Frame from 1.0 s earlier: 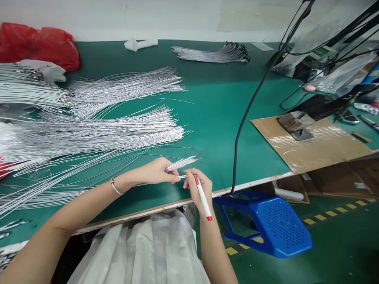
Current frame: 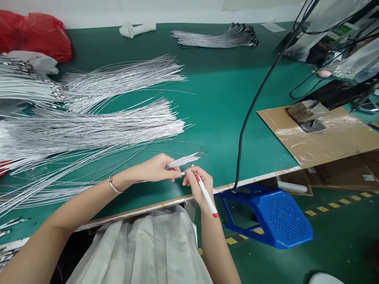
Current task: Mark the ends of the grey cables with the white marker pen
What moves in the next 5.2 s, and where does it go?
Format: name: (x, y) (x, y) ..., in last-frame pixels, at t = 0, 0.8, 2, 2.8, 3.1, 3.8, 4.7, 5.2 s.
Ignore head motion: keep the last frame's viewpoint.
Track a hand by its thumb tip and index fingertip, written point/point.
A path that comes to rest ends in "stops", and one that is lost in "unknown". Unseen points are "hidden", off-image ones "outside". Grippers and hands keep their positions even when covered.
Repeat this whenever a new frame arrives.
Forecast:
left hand: (181, 176)/(178, 182) (177, 175)/(173, 180) (177, 176)/(173, 181) (184, 162)/(177, 171) (186, 165)/(179, 172) (185, 171)/(180, 175) (187, 174)/(180, 176) (186, 175)/(180, 175)
right hand: (186, 171)/(184, 178) (193, 172)/(190, 178) (188, 174)/(188, 185) (197, 165)/(194, 154) (187, 167)/(185, 165) (188, 166)/(188, 176) (186, 170)/(186, 176) (185, 171)/(185, 174)

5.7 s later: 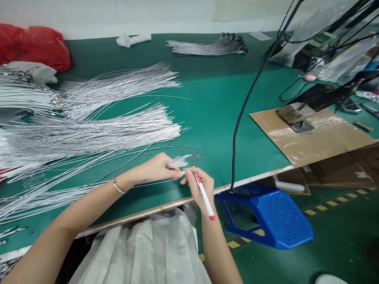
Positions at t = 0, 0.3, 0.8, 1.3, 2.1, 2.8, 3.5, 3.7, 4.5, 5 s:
white marker pen with red end: (204, 196) (197, 204) (215, 197) (210, 188) (209, 188) (210, 189) (224, 194) (206, 186) (211, 188) (201, 193)
small bunch of grey cables: (172, 164) (172, 160) (176, 162) (177, 164) (177, 165) (178, 165) (178, 156) (180, 158) (175, 160) (175, 160)
left hand: (182, 176)/(176, 182) (181, 174)/(177, 179) (187, 174)/(178, 179) (184, 176)/(178, 179) (183, 176)/(178, 180) (182, 176)/(178, 180) (185, 159)/(180, 167) (189, 161)/(182, 170) (188, 169)/(181, 170) (187, 170)/(182, 175)
right hand: (187, 172)/(183, 172) (186, 179)/(185, 164) (205, 178)/(198, 167) (195, 171)/(193, 180) (194, 172)/(192, 181) (195, 174)/(193, 184) (214, 166)/(207, 159) (196, 165)/(194, 154) (191, 165)/(191, 175) (194, 171)/(191, 158)

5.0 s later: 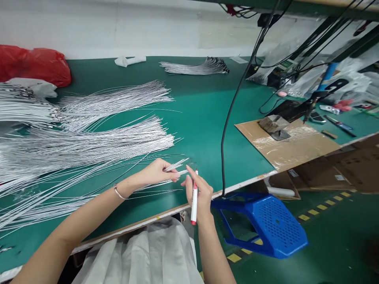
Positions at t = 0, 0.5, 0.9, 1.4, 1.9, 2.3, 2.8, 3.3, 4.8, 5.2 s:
white marker pen with red end: (195, 199) (201, 195) (203, 196) (203, 195) (203, 197) (205, 196) (203, 193) (197, 200) (206, 194) (204, 192)
left hand: (181, 177)/(177, 182) (183, 181)/(172, 187) (182, 183)/(176, 188) (182, 182)/(173, 189) (185, 183)/(177, 187) (184, 179)/(177, 183) (185, 180)/(180, 186) (184, 174)/(178, 181) (179, 181)/(175, 186) (180, 181)/(176, 187)
right hand: (187, 178)/(185, 166) (183, 175)/(186, 185) (183, 179)/(186, 188) (183, 178)/(185, 188) (183, 179)/(186, 189) (183, 178)/(187, 191) (187, 175)/(183, 178) (185, 178)/(183, 167) (191, 177)/(191, 180) (189, 176)/(188, 185)

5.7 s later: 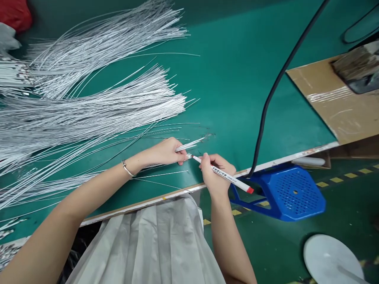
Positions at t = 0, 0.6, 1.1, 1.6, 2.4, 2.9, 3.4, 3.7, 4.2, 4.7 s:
white marker pen with red end: (223, 174) (223, 174) (223, 175) (252, 182) (218, 170) (217, 175) (224, 177) (222, 176) (224, 178) (220, 175)
small bunch of grey cables: (181, 148) (181, 148) (182, 148) (181, 145) (181, 138) (185, 153) (181, 142) (181, 147) (184, 146) (179, 141)
left hand: (188, 159)/(183, 166) (188, 159)/(184, 166) (189, 159)/(184, 166) (191, 159)/(186, 157) (187, 142)/(181, 153) (195, 160)/(185, 171) (191, 148)/(184, 161) (195, 161)/(185, 167) (194, 150)/(184, 156) (195, 158)/(188, 164)
right hand: (204, 155)/(200, 166) (203, 156)/(200, 167) (202, 156)/(200, 168) (249, 158)/(229, 157) (209, 144)/(205, 121) (191, 154)/(193, 163) (195, 152)/(200, 168) (193, 152)/(199, 167) (195, 151)/(200, 168) (201, 148)/(194, 147)

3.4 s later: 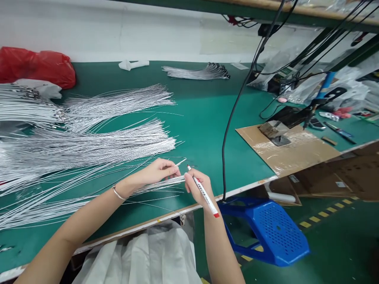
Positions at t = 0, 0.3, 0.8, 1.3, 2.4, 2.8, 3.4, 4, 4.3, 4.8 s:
white marker pen with red end: (203, 192) (202, 191) (203, 193) (201, 191) (200, 206) (215, 196) (208, 194) stops
left hand: (182, 170)/(177, 181) (184, 179)/(178, 186) (184, 172)/(177, 177) (185, 178)/(180, 183) (189, 178)/(183, 184) (186, 180)/(178, 185) (183, 182)/(179, 187) stops
right hand: (184, 174)/(189, 187) (183, 174)/(188, 186) (184, 174)/(188, 186) (188, 172)/(184, 172) (191, 184)/(187, 172) (206, 178)/(198, 179) (193, 178)/(191, 187) (193, 179)/(191, 187) stops

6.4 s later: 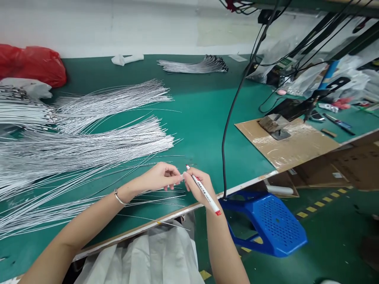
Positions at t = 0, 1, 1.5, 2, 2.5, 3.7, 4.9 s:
white marker pen with red end: (204, 190) (206, 195) (191, 201) (204, 193) (202, 194) (207, 192) (207, 189)
right hand: (183, 174)/(186, 186) (183, 174)/(181, 178) (184, 178)/(184, 163) (189, 174)/(189, 182) (183, 175)/(187, 187) (190, 174)/(189, 177) (191, 176)/(191, 186)

